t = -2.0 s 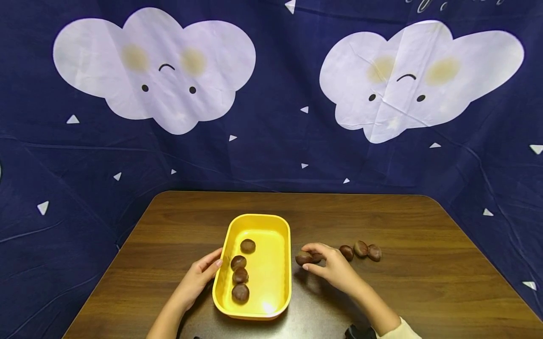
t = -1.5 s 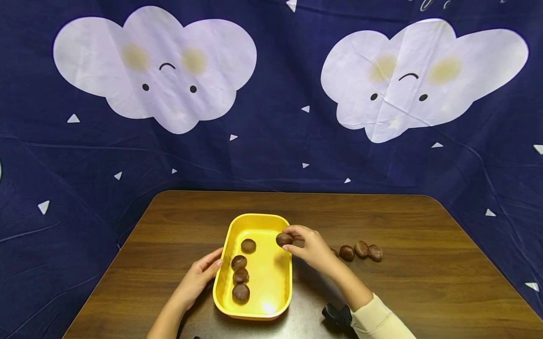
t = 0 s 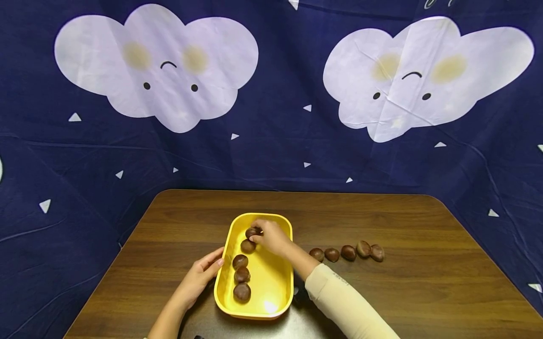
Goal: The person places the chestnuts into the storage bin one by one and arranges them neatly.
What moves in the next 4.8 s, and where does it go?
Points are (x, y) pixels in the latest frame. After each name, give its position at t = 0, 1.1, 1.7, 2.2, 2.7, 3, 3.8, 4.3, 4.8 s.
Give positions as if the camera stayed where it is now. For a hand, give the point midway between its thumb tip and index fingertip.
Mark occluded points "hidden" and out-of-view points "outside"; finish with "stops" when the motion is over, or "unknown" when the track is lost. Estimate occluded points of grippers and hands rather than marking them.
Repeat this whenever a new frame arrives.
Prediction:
brown chestnut: (253, 233) (242, 237) stops
large brown chestnut: (378, 252) (378, 252) (378, 252) (378, 252) (378, 252) (378, 252) (378, 251) (380, 249) (365, 240)
right hand: (250, 233) (249, 229) (266, 217) (296, 222) (341, 233) (362, 239) (376, 252) (380, 247) (365, 240)

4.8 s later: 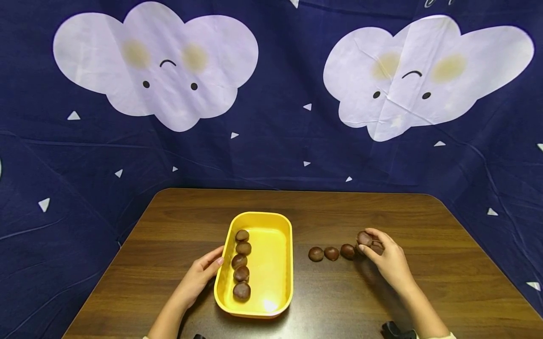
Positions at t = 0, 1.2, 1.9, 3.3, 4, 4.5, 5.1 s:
large brown chestnut: (365, 239) (267, 260) (255, 279) (257, 288) stops
right hand: (364, 238) (265, 261) (253, 282) (248, 274) (270, 252) (302, 240) (342, 234)

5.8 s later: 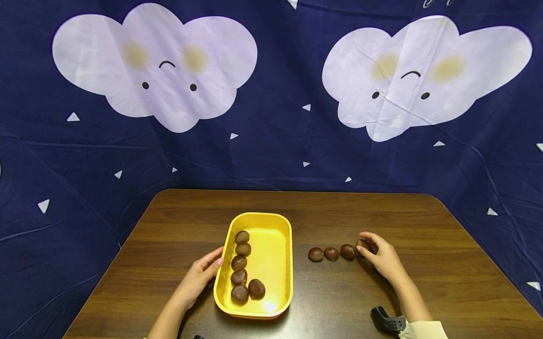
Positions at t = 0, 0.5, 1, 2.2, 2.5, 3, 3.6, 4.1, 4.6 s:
brown chestnut with pale patch: (362, 247) (363, 247) (364, 242) (305, 226) (285, 233) (260, 254) (255, 265) (254, 272) (263, 273)
right hand: (360, 241) (359, 245) (360, 240) (300, 227) (281, 233) (255, 257) (248, 270) (249, 271) (247, 265)

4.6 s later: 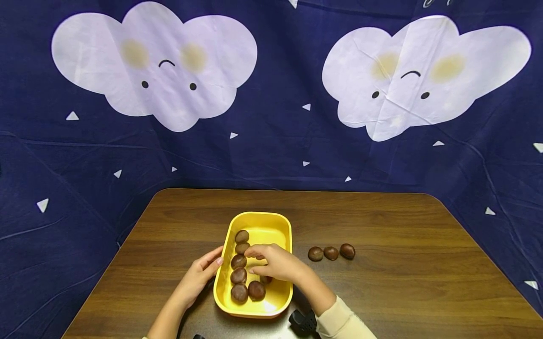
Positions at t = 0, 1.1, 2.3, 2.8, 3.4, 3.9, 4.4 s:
dark reddish-brown chestnut: (347, 251) (347, 251) (347, 251) (347, 250) (347, 249) (340, 240) (312, 237)
right hand: (247, 265) (279, 236) (340, 241) (346, 249) (346, 249) (338, 240) (310, 237)

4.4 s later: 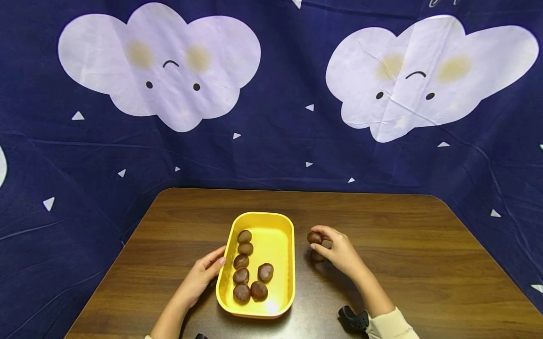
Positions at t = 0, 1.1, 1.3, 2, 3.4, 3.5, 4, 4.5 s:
dark reddish-brown chestnut: (315, 238) (263, 244) (262, 246) (256, 254) (267, 245) stops
right hand: (312, 238) (259, 246) (258, 248) (258, 253) (279, 236) (284, 237) (303, 237) (322, 240)

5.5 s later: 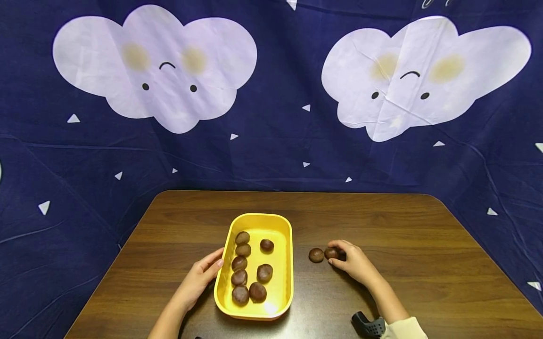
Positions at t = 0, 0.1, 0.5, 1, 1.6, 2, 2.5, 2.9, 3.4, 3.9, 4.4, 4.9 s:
small brown chestnut: (331, 253) (331, 253) (332, 249) (326, 242) (301, 234) (274, 238) (261, 250) (260, 257) (258, 261) (259, 257) stops
right hand: (329, 254) (329, 254) (332, 249) (324, 241) (297, 234) (272, 240) (257, 252) (257, 258) (258, 259) (256, 253) (259, 245) (274, 236)

